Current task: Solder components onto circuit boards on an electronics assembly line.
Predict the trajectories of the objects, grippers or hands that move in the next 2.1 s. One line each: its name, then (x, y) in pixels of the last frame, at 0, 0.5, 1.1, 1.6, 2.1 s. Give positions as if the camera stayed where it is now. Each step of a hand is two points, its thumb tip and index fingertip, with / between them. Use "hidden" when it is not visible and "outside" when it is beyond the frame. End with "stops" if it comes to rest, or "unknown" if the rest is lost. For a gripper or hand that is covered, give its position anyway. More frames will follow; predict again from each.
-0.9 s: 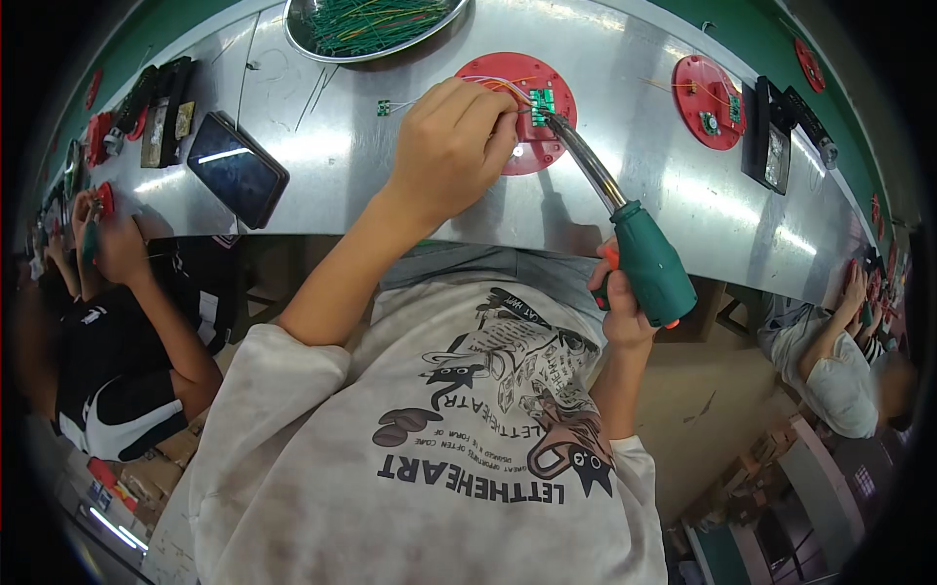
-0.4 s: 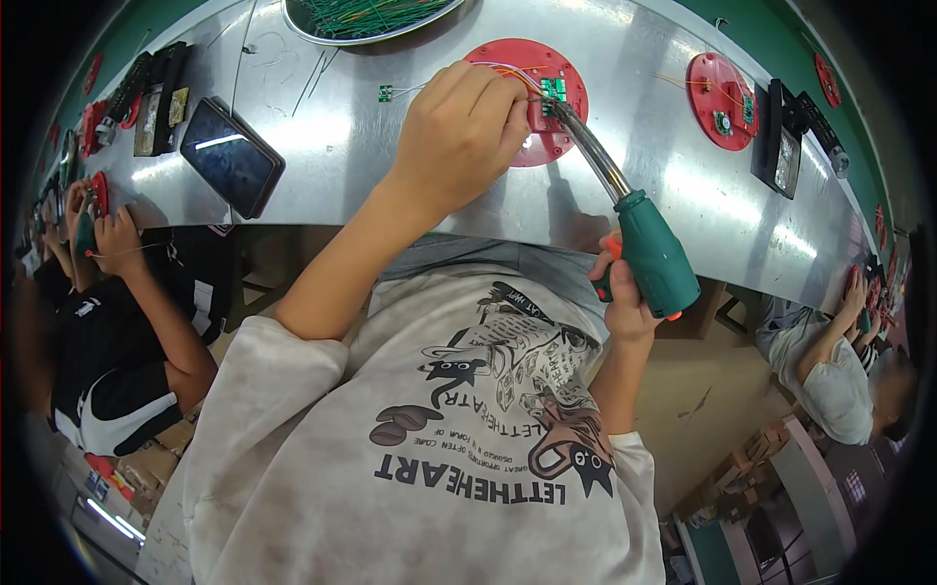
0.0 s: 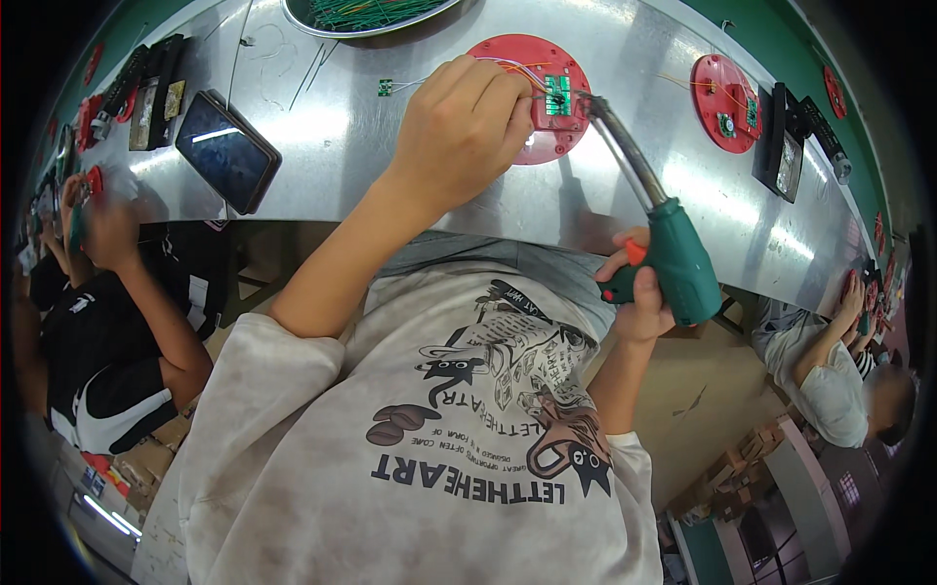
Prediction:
green soldering gun: (676, 252) (676, 255) (657, 244) (712, 264) (746, 264)
left hand: (519, 99)/(520, 93) (523, 103)/(522, 99) (527, 105)/(526, 99) (527, 107)/(525, 102) (531, 119)/(533, 77)
right hand: (639, 267)/(635, 223) (642, 272)/(642, 224) (623, 270)/(627, 225) (680, 277)/(677, 232) (727, 274)/(720, 237)

